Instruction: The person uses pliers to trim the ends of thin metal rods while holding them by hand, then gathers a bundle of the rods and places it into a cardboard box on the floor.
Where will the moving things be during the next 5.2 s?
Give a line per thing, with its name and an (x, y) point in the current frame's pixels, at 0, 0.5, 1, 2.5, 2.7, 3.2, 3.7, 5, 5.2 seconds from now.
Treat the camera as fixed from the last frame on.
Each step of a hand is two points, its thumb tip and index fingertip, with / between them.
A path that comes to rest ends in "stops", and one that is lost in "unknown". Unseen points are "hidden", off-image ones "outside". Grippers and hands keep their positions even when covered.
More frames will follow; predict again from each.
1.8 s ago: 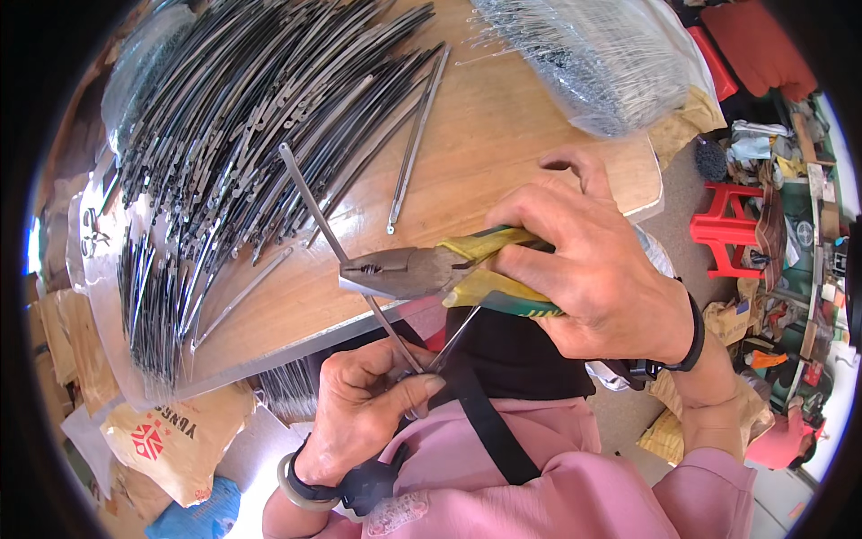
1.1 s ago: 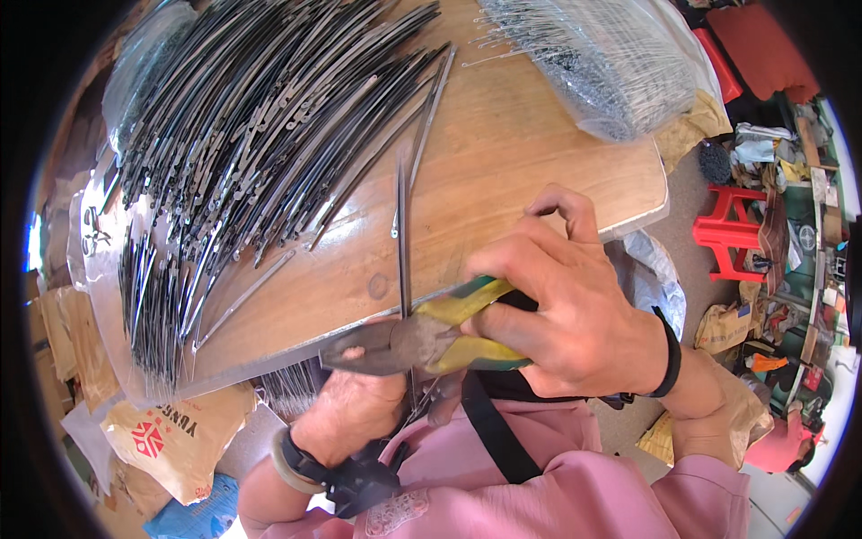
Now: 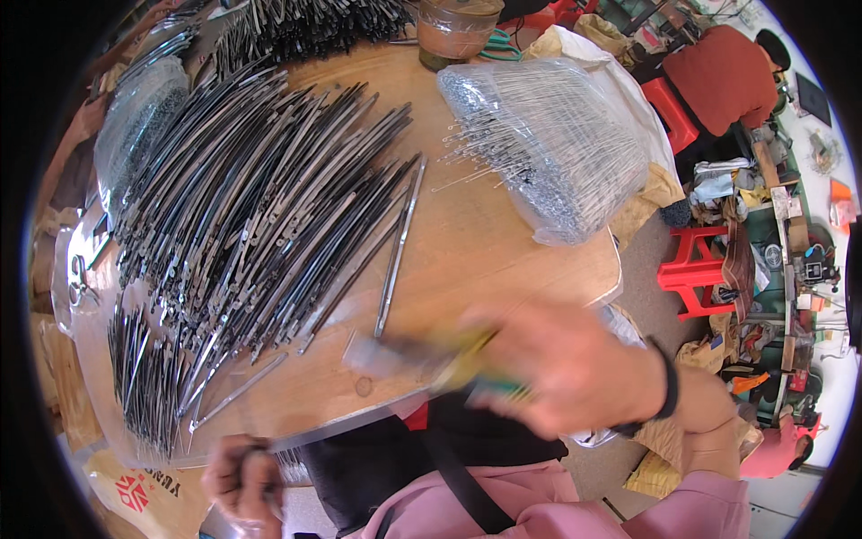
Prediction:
yellow and green pliers: (444, 364) (499, 140) (710, 153) (456, 366) (446, 376) (442, 410) (497, 427) (492, 382) (560, 203)
hinged metal rod: (303, 438) (267, 404) stops
hinged metal rod: (401, 245) (401, 245) (422, 250) (394, 387) (399, 389) (385, 383) (390, 436) (200, 386) hidden
thin wire: hidden hidden hidden (461, 419) (460, 421) (431, 463) hidden hidden hidden
left hand: (256, 451)/(259, 450) (360, 396)/(350, 362) (353, 308)/(359, 292) (445, 469)/(447, 457) (444, 467)/(445, 455) (415, 447)/(430, 409) (444, 446)/(456, 444) (181, 413)/(168, 402) (289, 382)/(279, 361)
right hand: (488, 392)/(464, 355) (559, 185)/(557, 158) (676, 203)/(689, 186) (522, 388)/(511, 361) (523, 391)/(499, 366) (514, 413)/(497, 394) (502, 426)/(515, 404) (482, 422)/(484, 391) (517, 271)/(526, 253)

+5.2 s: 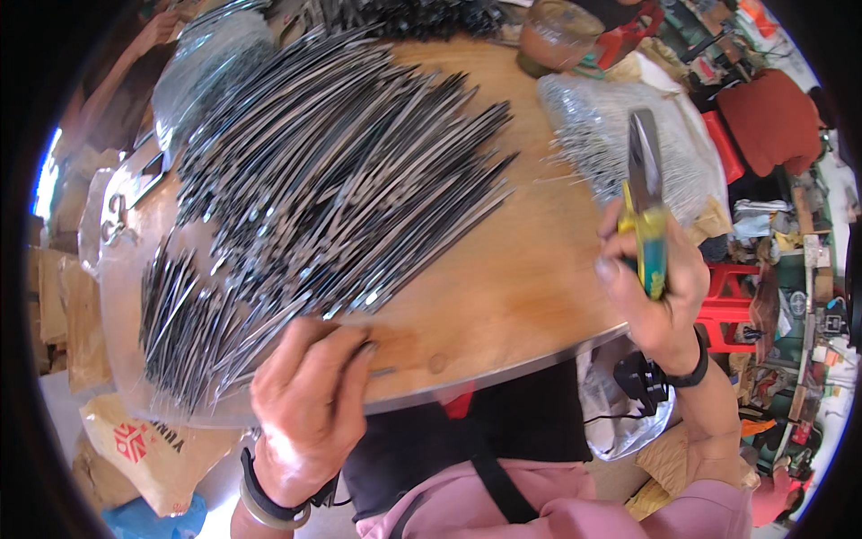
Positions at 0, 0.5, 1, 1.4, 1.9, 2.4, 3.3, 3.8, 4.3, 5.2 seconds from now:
yellow and green pliers: (648, 216) (548, 168) (774, 258) (718, 290) (661, 313) (664, 306) (689, 322) (518, 369) (531, 407) (547, 403)
hinged metal rod: hidden hidden (467, 253) (409, 369) (509, 325) (463, 343) (441, 365) (487, 371) (511, 359) (510, 431)
thin wire: hidden hidden (719, 279) (643, 295) (579, 379) (595, 396) (565, 386) (516, 410) (495, 455) hidden
left hand: (357, 355)/(353, 331) (395, 270)/(394, 261) (417, 333)/(416, 299) (453, 493)/(456, 470) (549, 396)/(536, 367) (498, 417)/(499, 383) (477, 432)/(465, 427) (492, 448)/(490, 439) (495, 427)/(508, 401) (495, 419)/(501, 415)
right hand: (605, 270)/(613, 255) (598, 197)/(593, 179) (732, 290)/(733, 273) (686, 311)/(685, 304) (637, 371)/(621, 362) (658, 346)/(647, 346) (639, 369)/(643, 344) (573, 391)/(567, 369) (574, 420)/(566, 395) (557, 450)/(547, 410)

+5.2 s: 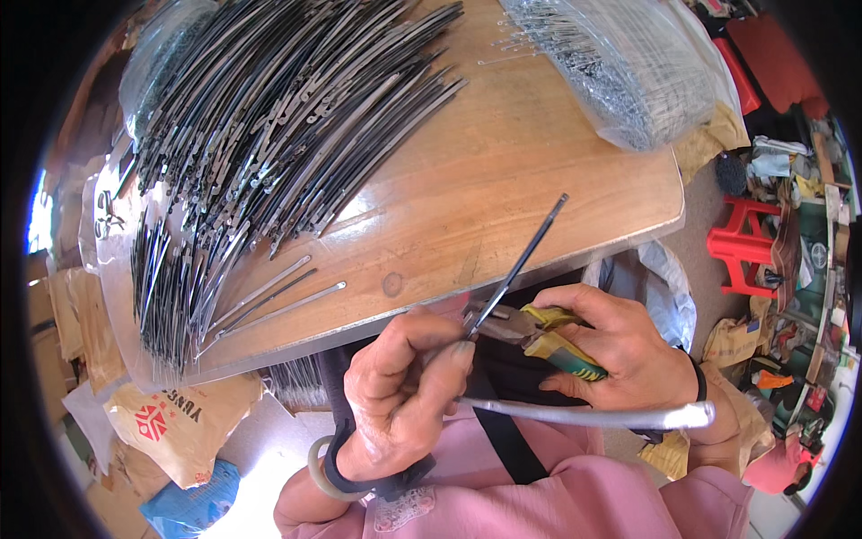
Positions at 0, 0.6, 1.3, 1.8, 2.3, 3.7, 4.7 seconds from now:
yellow and green pliers: (535, 331) (501, 331) (508, 328) (459, 57) hidden (645, 212) (475, 297)
hinged metal rod: (478, 364) (434, 354) (317, 263) (244, 303) hidden hidden hidden
hinged metal rod: hidden hidden hidden hidden hidden (378, 269) (420, 311)
thin wire: hidden hidden hidden hidden (714, 57) (668, 263) (464, 355)
left hand: (460, 349)/(465, 343) (419, 330)/(424, 324) (377, 262)/(393, 249) (227, 331)/(206, 311) (269, 180)/(266, 167) (430, 344)/(433, 318) (442, 390)/(441, 380)
right hand: (549, 391)/(533, 340) (535, 374)/(530, 330) (491, 381)/(504, 349) (529, 89)/(530, 75) (752, 70)/(715, 40) (669, 266)/(648, 260) (553, 329)/(540, 296)

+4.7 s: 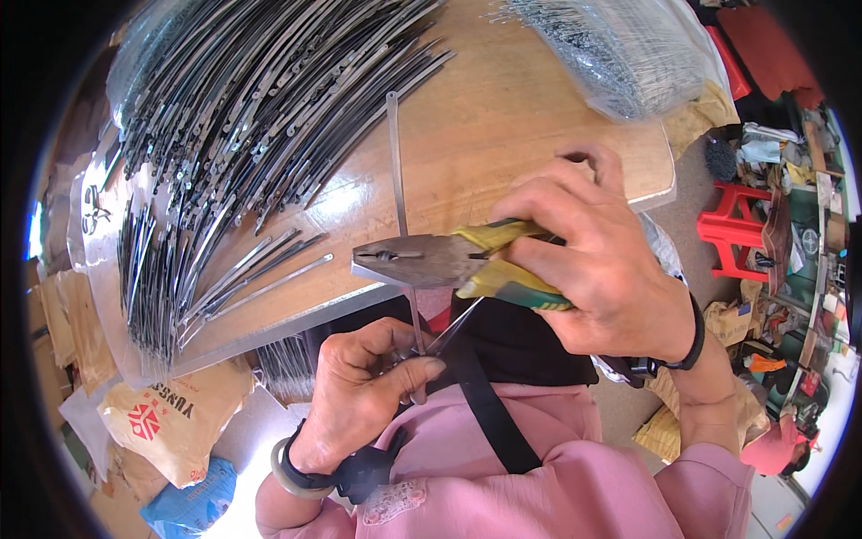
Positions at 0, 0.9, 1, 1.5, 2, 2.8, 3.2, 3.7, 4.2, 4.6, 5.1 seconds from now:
yellow and green pliers: (465, 263) (441, 330) (458, 321) (515, 300) (385, 285) hidden hidden (688, 153) (704, 123) (507, 209) (449, 234)
hinged metal rod: (408, 283) (409, 275) (419, 266) (435, 346) (295, 302) hidden hidden hidden hidden hidden hidden
hinged metal rod: hidden hidden hidden hidden hidden hidden (317, 57) (291, 185) (334, 259) (381, 239) (331, 255)
thin wire: (455, 326) (418, 407) hidden hidden hidden hidden hidden hidden hidden hidden hidden
thin wire: hidden hidden hidden hidden hidden hidden (658, 53) (694, 203) (529, 256) (465, 284) (404, 338)
left hand: (433, 365)/(432, 355) (439, 357)/(448, 336) (442, 346)/(448, 328) (425, 314)/(419, 311) (276, 335)/(267, 340) (354, 68)/(342, 50) (265, 84)/(266, 98) (300, 335)/(346, 233) (419, 316)/(417, 300) (432, 342)/(430, 337) (389, 311)/(409, 276)
right hand: (546, 295)/(532, 259) (518, 334)/(506, 310) (520, 314)/(520, 290) (524, 363)/(525, 315) (470, 315)/(469, 268) (656, 12)/outside (750, 128)/(752, 120) (693, 213)/(675, 206) (634, 227)/(639, 202) (540, 261)/(538, 218) (530, 282)/(505, 239)

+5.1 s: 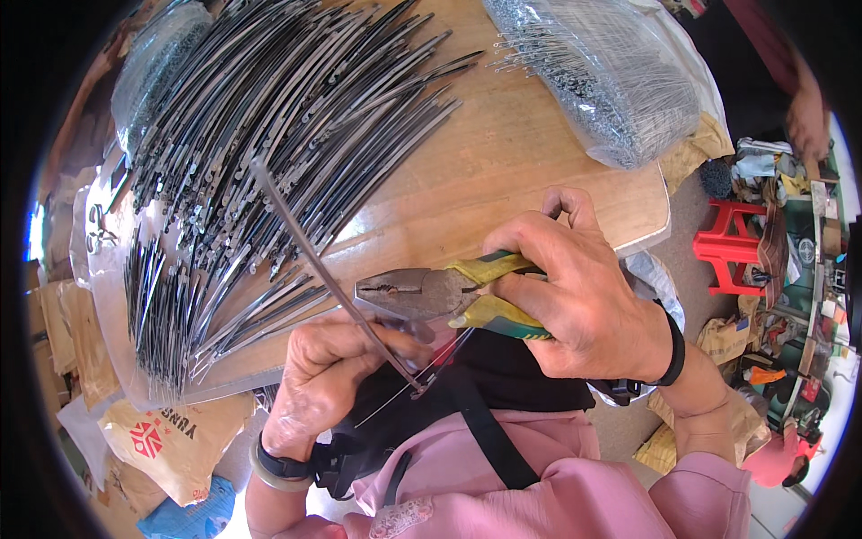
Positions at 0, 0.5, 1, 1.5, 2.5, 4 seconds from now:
yellow and green pliers: (461, 292) (541, 286) (515, 338) (501, 284) (393, 223) (393, 223)
hinged metal rod: (347, 303) (432, 297) (469, 353) (254, 349) (220, 373) hidden
bundle of wired metal rods: (267, 313) (267, 313) (267, 313) (267, 313) (267, 313) (247, 331)
left hand: (403, 356)/(421, 324) (436, 332)/(456, 333) (432, 349)/(439, 347) (258, 366)/(261, 364) (217, 392)/(206, 384) (214, 385)/(189, 341)
right hand: (532, 329)/(510, 292) (548, 328)/(546, 295) (535, 383)/(524, 340) (508, 343)/(514, 308) (638, 363)/(723, 179) (351, 419)/(221, 342)

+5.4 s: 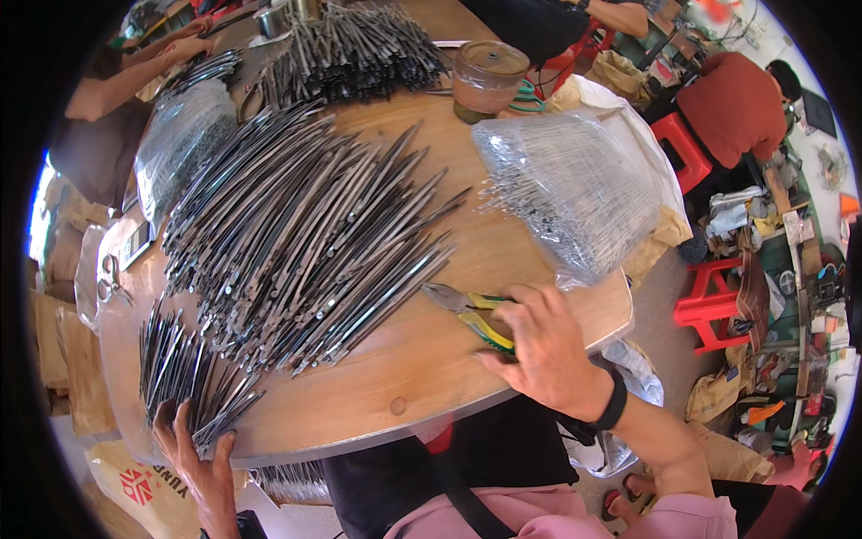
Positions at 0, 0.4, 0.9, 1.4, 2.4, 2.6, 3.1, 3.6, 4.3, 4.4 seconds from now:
yellow and green pliers: (474, 311) (547, 289) (486, 188) (694, 220) (601, 324) (619, 304) (645, 297) (441, 394) (463, 437) (519, 410)
hinged metal rod: hidden hidden (367, 248) (392, 354) (386, 396) (376, 392) (394, 398) (419, 404) (409, 411) (394, 436)
thin wire: hidden hidden hidden (628, 227) (533, 448) (508, 397) (511, 405) (454, 436) hidden hidden
left hand: (225, 434)/(187, 403) (331, 312)/(330, 286) (310, 283)/(311, 269) (330, 420)/(329, 409) (438, 458)/(431, 440) (433, 449)/(423, 438) (433, 458)/(427, 452) (443, 476)/(439, 468) (444, 451)/(455, 433) (437, 442)/(448, 436)
right hand: (488, 353)/(501, 308) (548, 346)/(530, 343) (521, 210)/(521, 190) (668, 242)/(683, 228) (603, 373)/(593, 366) (590, 366)/(584, 351) (585, 375)/(588, 354) (503, 407)/(484, 388) (503, 432)/(495, 419) (518, 425)/(517, 409)

